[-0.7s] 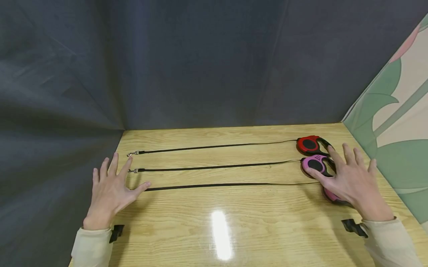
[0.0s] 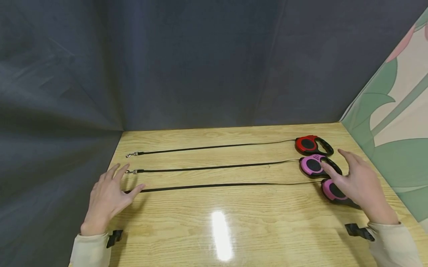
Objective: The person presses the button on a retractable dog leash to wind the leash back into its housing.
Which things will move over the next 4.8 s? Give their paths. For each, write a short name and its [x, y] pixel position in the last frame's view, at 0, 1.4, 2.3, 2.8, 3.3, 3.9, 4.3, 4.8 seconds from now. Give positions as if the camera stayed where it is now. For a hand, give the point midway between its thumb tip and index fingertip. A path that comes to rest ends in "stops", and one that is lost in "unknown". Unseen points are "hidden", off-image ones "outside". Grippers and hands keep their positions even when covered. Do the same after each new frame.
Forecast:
left hand: [141, 175] [135, 185] [132, 190] [130, 193] [126, 194] stops
right hand: [336, 157] [356, 169] [355, 176] [357, 179] [358, 183] [358, 183] [360, 182] [362, 178]

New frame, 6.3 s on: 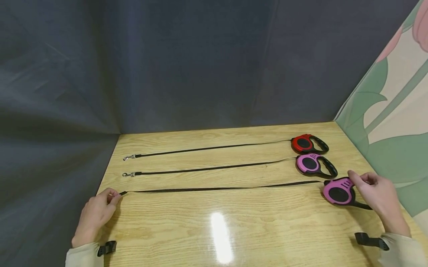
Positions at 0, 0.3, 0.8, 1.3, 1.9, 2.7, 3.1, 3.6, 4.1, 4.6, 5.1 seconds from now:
pink retractable dog leash: [340, 192] [341, 192] [340, 188] [341, 183] [343, 181] [346, 184] [342, 183] [339, 183] [334, 182] [331, 182] [329, 182]
left hand: [123, 196] [119, 194] [116, 196] [114, 195] [109, 192] [108, 192] [109, 192] [111, 191] [112, 192] stops
right hand: [357, 181] [360, 183] [361, 182] [360, 181] [364, 180] [367, 178] [362, 175] [360, 174] [354, 173] [352, 172] [350, 172]

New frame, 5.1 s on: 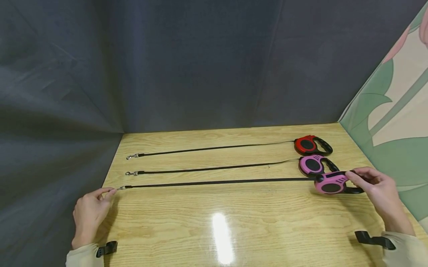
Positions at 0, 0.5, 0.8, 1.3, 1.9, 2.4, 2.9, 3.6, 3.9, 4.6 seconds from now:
pink retractable dog leash: [332, 184] [332, 184] [332, 185] [329, 184] [326, 184] [326, 184] [325, 185] [319, 185] stops
right hand: [354, 174] [353, 175] [351, 175] [349, 174] [345, 173] [344, 173] [344, 174] [337, 175] stops

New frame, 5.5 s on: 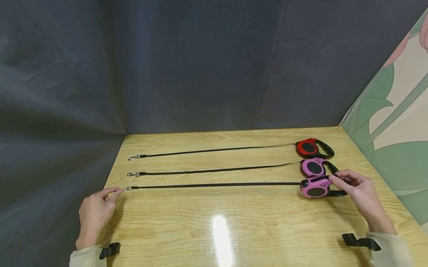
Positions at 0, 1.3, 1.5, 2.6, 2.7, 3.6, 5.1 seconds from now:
pink retractable dog leash: [317, 188] [314, 188] [313, 187] [312, 187] [312, 187] [309, 186] [306, 187]
right hand: [336, 178] [332, 178] [332, 178] [330, 177] [330, 177] [327, 177] [324, 177]

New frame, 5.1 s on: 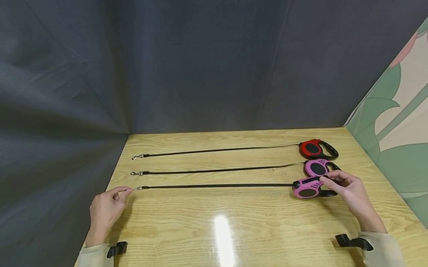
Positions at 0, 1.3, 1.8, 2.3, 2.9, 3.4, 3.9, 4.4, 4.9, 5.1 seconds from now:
pink retractable dog leash: [309, 188] [307, 188] [305, 188] [304, 188] [302, 188] stops
left hand: [135, 189] [138, 190] [139, 190] [138, 190] [141, 189] [142, 190] [144, 190] [145, 190] stops
right hand: [327, 179] [325, 179] [323, 178] [322, 178] [319, 179] [317, 179] [316, 179] stops

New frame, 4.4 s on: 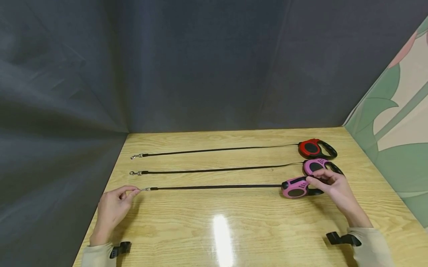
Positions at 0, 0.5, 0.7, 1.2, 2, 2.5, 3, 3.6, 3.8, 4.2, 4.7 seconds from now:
left hand: [144, 190] [146, 190] [147, 191] [148, 191] [150, 191] [153, 192] stops
right hand: [313, 179] [313, 180] [313, 179] [311, 180] [309, 180] [309, 181] [308, 181] stops

